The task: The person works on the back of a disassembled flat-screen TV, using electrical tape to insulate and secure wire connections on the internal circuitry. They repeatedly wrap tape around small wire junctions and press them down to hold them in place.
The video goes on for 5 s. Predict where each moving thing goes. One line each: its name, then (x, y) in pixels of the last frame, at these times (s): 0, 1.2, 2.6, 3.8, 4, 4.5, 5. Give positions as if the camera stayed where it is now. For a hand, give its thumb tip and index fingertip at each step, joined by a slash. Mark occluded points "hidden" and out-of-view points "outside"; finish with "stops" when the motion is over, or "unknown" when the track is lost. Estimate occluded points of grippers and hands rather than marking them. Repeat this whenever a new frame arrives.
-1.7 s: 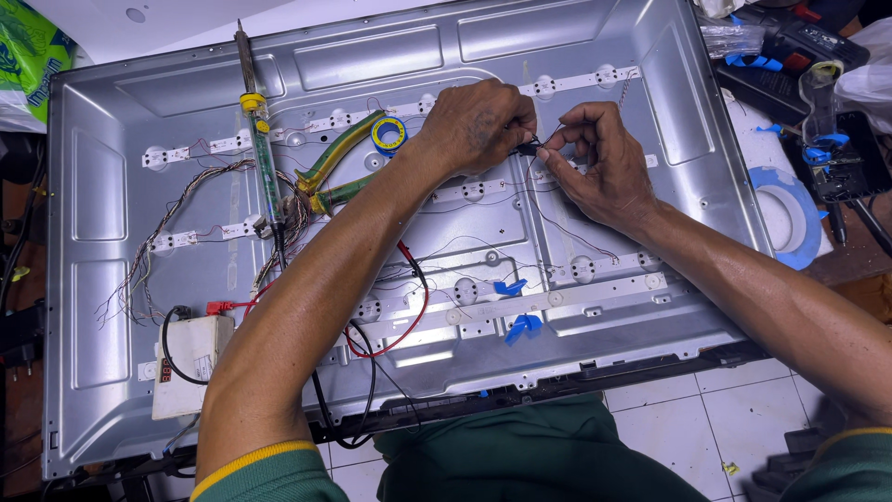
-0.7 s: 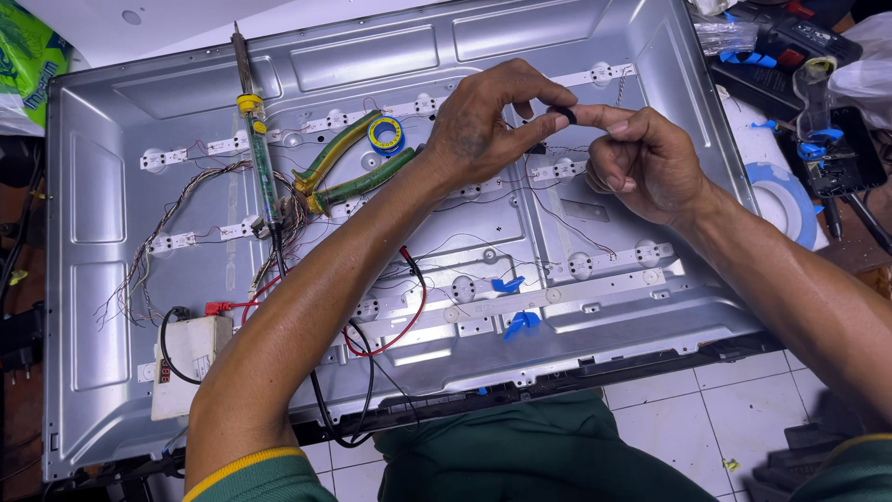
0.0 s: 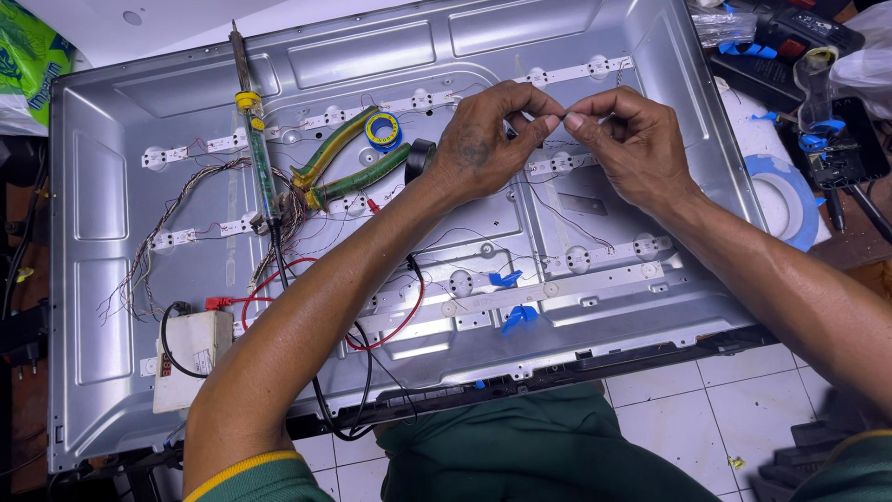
small piece of black tape: (563, 117) (551, 105) (554, 89) (538, 120) stops
left hand: (552, 121)/(561, 117) (523, 144)/(530, 106) (518, 133)/(531, 128) (534, 131)/(531, 127) (534, 132)/(531, 129) (526, 123)/(528, 132) (523, 122)/(529, 126)
right hand: (571, 120)/(571, 117) (547, 137)/(563, 103) (540, 121)/(559, 92) (538, 119)/(548, 122) (539, 119)/(548, 120) (539, 120)/(539, 108) (542, 123)/(542, 117)

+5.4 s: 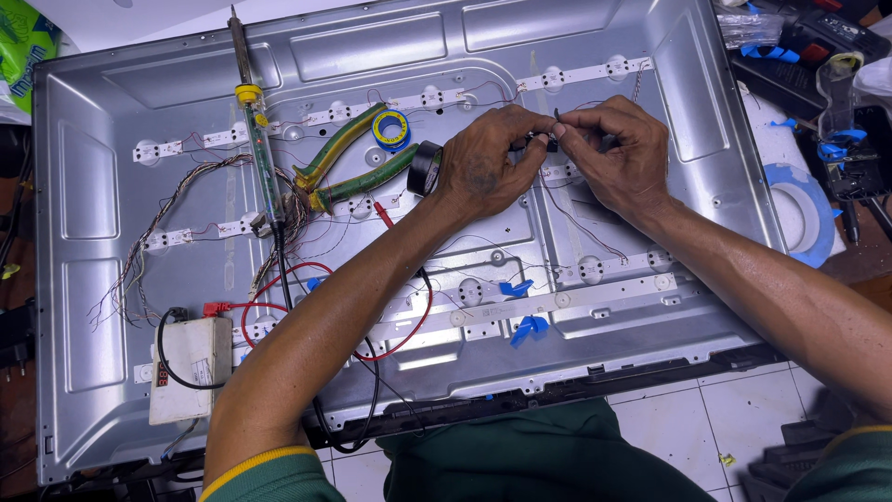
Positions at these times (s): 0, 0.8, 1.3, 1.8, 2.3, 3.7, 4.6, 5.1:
left hand: (539, 132)/(555, 128) (537, 135)/(542, 106) (539, 121)/(538, 124) (536, 131)/(541, 129) (544, 128)/(552, 119) (550, 138)/(543, 80) (543, 133)/(544, 100) (541, 129)/(556, 108)

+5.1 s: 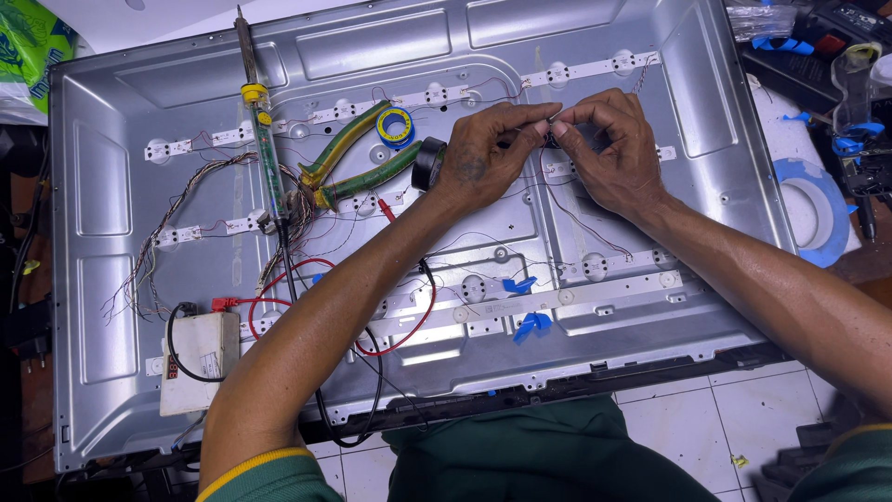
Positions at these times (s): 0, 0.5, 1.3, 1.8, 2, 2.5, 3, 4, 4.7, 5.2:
left hand: (544, 126)/(559, 105) (545, 117)/(549, 117) (557, 128)/(548, 131) (529, 116)/(544, 104) (525, 131)/(535, 93) (512, 143)/(527, 82) (517, 173)/(549, 142) (497, 163)/(535, 123) (510, 177)/(530, 142) (503, 200)/(538, 152)
right hand: (555, 126)/(560, 122) (554, 131)/(559, 125) (555, 139)/(562, 126) (576, 132)/(565, 115) (560, 130)/(561, 111) (551, 130)/(552, 127) (603, 120)/(597, 92) (558, 168)/(538, 146) (594, 135)/(575, 100) (620, 129)/(584, 110)

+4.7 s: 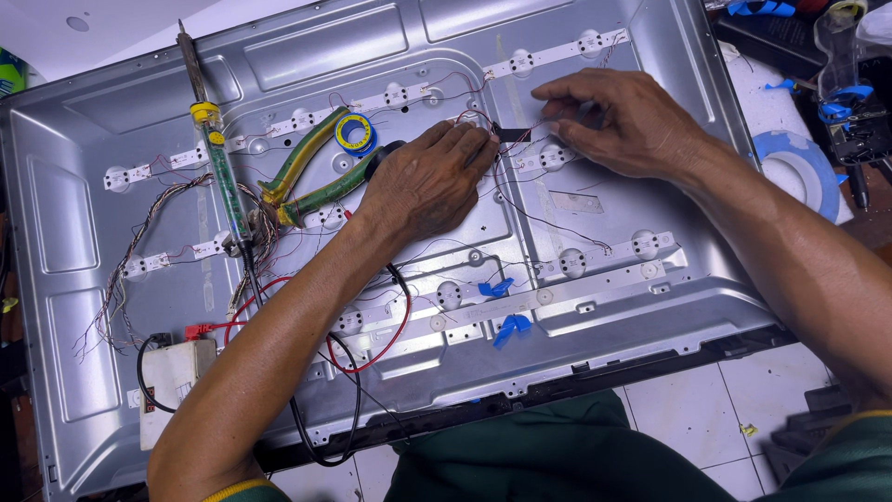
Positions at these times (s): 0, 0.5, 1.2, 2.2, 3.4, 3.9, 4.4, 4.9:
thin spliced wires: (520, 134) (522, 130) (525, 131) (486, 134) stops
left hand: (475, 179)/(493, 141) (471, 204)/(501, 151) (476, 211)/(500, 155) (472, 208)/(494, 156) (464, 197)/(498, 154) (467, 205)/(501, 154) (457, 201)/(485, 130) (470, 203)/(483, 132)
right hand: (557, 129)/(535, 93) (586, 120)/(547, 102) (550, 130)/(545, 113) (488, 129)/(491, 127) (516, 122)/(488, 112) (492, 127)/(480, 114) (488, 126)/(480, 110) (493, 157)/(480, 117)

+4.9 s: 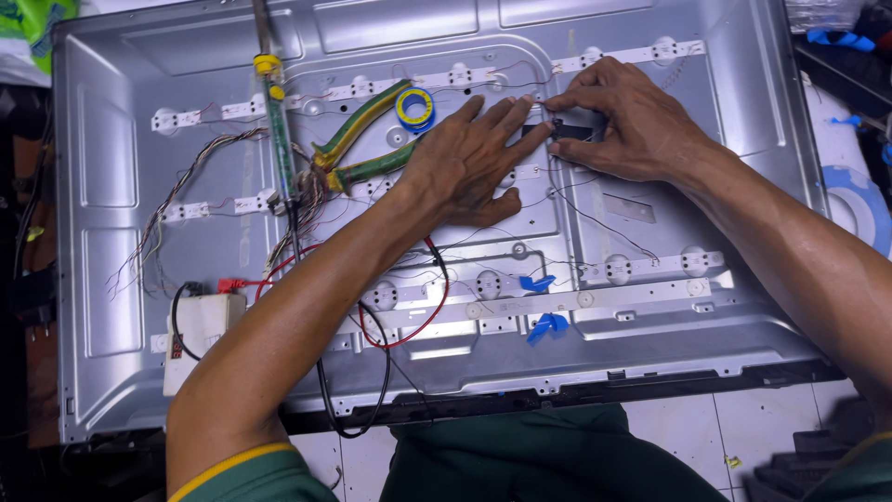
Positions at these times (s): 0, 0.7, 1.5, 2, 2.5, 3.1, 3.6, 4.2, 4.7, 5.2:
black electrical tape roll: (435, 140) (435, 140) (435, 140) (435, 140) (435, 140) (435, 140) (435, 158) (468, 248) (512, 256) (522, 223)
left hand: (522, 195)/(548, 124) (516, 190)/(547, 125) (511, 192)/(548, 133) (513, 191)/(549, 130) (479, 194)/(512, 97) (140, 284)/(145, 261) (162, 286)/(186, 235) (432, 266)/(443, 237) (496, 263)/(508, 244) (497, 254)/(503, 244)
right hand: (556, 150)/(547, 109) (577, 164)/(570, 140) (585, 181)/(553, 149) (585, 185)/(557, 160) (576, 175)/(553, 148) (482, 182)/(463, 168) (449, 198)/(433, 170) (507, 260)/(456, 234) (544, 249)/(513, 242) (554, 221)/(525, 181)

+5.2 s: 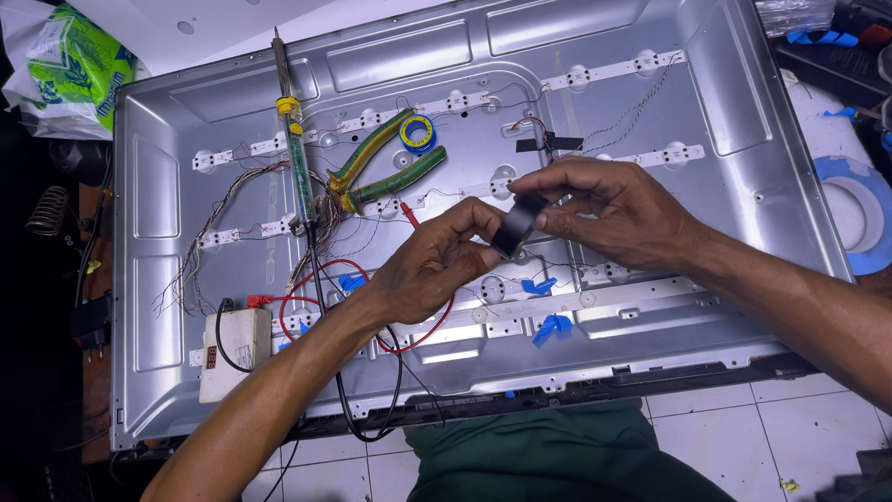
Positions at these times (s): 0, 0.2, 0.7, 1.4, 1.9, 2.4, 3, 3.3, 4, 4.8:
black electrical tape roll: (519, 224) (522, 227) (520, 240) (501, 237) (517, 221) (508, 230) (512, 225) (516, 230) (525, 230) (518, 201)
left hand: (494, 253)/(501, 245) (511, 251)/(505, 247) (529, 271)/(509, 255) (486, 251)/(487, 243) (489, 226)/(511, 184) (470, 212)/(526, 226) (474, 207)/(520, 202) (497, 221)/(523, 201) (508, 238)/(518, 209) (519, 239)/(518, 219)
right hand: (543, 219)/(515, 185) (542, 226)/(518, 189) (538, 236)/(516, 208) (525, 260)/(514, 224) (533, 257)/(517, 214) (540, 251)/(506, 208) (538, 239)/(505, 212) (533, 237)/(504, 221) (535, 238)/(522, 233) (551, 205)/(549, 190)

